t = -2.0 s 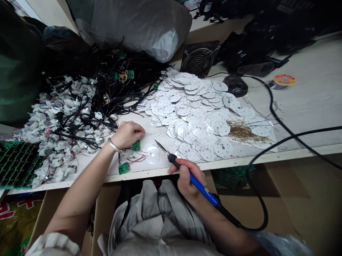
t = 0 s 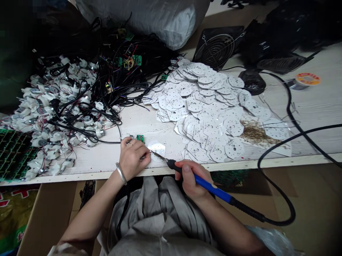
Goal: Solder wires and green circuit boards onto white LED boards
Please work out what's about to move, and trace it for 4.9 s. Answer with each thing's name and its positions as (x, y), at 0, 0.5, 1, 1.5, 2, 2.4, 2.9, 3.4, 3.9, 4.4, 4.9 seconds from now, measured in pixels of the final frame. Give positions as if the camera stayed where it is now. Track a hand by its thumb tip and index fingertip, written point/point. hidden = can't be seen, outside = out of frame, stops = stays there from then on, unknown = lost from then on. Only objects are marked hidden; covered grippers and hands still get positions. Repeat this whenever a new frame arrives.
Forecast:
blue soldering iron: (200, 181) (204, 181) (187, 176) (186, 176) (179, 177) (176, 177) stops
black cable with small green boards: (130, 144) (130, 144) (130, 144) (129, 147) (131, 147) (131, 147) (130, 144) (127, 145) (129, 148) (115, 144) (116, 144)
left hand: (148, 151)/(148, 155) (149, 151)/(148, 155) (148, 151)/(148, 155) (123, 142)/(124, 140) (126, 140)/(133, 137) (122, 145)/(123, 147) (125, 140)/(126, 142) (119, 141)/(117, 143) (137, 133)/(139, 134) (149, 149)/(150, 150) (148, 149)/(150, 151)
right hand: (182, 164)/(175, 165) (187, 165)/(178, 164) (174, 164)/(175, 157) (172, 163)/(172, 158) (168, 163)/(166, 158) (166, 162)/(164, 158) (164, 165)/(160, 160) (165, 163)/(160, 158) stops

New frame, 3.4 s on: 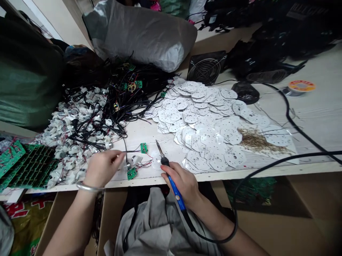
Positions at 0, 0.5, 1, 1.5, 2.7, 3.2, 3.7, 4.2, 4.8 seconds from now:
blue soldering iron: (174, 187) (174, 186) (174, 187) (175, 187) (195, 186) (194, 186) (197, 187) (185, 182) (174, 184)
black cable with small green boards: (133, 156) (134, 158) (122, 154) (123, 155) (124, 156) (124, 156) (124, 156) (125, 156) (131, 162)
left hand: (125, 151)/(124, 153) (141, 145)/(143, 145) (152, 158)/(153, 160) (152, 158)/(153, 161) (151, 158)/(153, 160) (151, 158)/(153, 160) (151, 158)/(153, 160) (152, 158)/(152, 161) (125, 142)/(132, 139)
right hand: (166, 172)/(162, 167) (166, 171)/(162, 166) (165, 171)/(162, 166) (166, 171)/(163, 166) (174, 172)/(172, 170) (175, 173)/(172, 170) (178, 172)/(174, 169) (173, 171)/(170, 162) (165, 170)/(160, 162)

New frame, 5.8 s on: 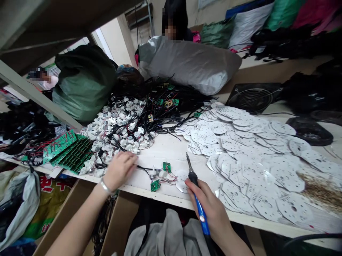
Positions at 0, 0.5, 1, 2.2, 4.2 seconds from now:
blue soldering iron: (200, 210) (201, 215) (219, 219) (213, 217) (230, 208)
black cable with small green boards: (154, 172) (144, 176) (148, 175) stops
left hand: (132, 165)/(136, 160) (132, 179)/(134, 173) (151, 111)/(151, 109) (90, 104)/(89, 97) (200, 111)/(200, 107)
right hand: (192, 191)/(185, 181) (192, 195)/(185, 184) (204, 198)/(204, 188) (199, 199)/(200, 190) (219, 199)/(220, 195)

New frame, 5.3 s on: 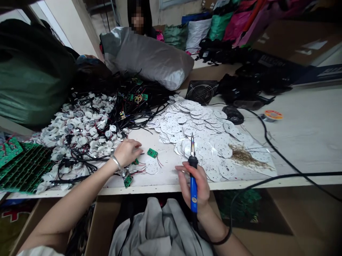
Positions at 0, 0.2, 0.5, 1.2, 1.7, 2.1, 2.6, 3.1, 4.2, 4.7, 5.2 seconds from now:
blue soldering iron: (193, 185) (182, 179) (182, 179) (161, 164) (170, 173) (169, 181) (169, 183) (185, 189) hidden hidden (215, 250)
green circuit board with short wires: (152, 153) (154, 152) (154, 153) (155, 158) (155, 159) (157, 158) (158, 159) (159, 159) (164, 162) (160, 175) (159, 182)
left hand: (143, 149)/(144, 146) (151, 152)/(153, 149) (153, 151)/(148, 156) (141, 152)/(143, 153) (149, 159)/(151, 161) (156, 168)/(158, 169) (155, 167)/(156, 169) (154, 159)/(154, 163) (158, 165)/(158, 169) (155, 183)/(156, 186) (154, 185)/(155, 191)
right hand: (180, 172)/(183, 166) (171, 168)/(174, 161) (173, 169)/(173, 161) (157, 160)/(154, 149) (161, 162)/(159, 157) (159, 168)/(157, 166) (161, 169)/(159, 169) (177, 178)/(174, 169) unknown

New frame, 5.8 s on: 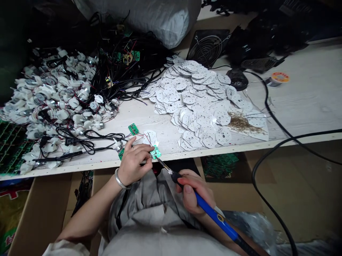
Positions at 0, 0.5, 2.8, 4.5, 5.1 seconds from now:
blue soldering iron: (203, 203) hidden (210, 199) (211, 187) (182, 180)
left hand: (149, 157)/(149, 162) (149, 156)/(150, 161) (152, 157)/(153, 162) (155, 158)/(157, 161) (154, 161)/(155, 165)

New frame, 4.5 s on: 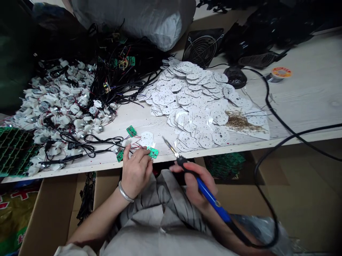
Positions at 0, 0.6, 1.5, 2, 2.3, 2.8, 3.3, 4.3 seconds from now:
blue soldering iron: (203, 188) (175, 181) (205, 192) (203, 191) (195, 186) (182, 176) (179, 174) (182, 172)
left hand: (150, 160)/(152, 162) (149, 163)/(150, 167) (148, 163)/(151, 166) (148, 162)/(151, 166) (149, 162)/(151, 166) (149, 162)/(151, 166) (149, 162)/(151, 165) (155, 155)/(159, 152)
right hand: (183, 172)/(179, 164) (163, 169)/(161, 161) (185, 178)/(177, 175) (186, 180)/(177, 174) unknown

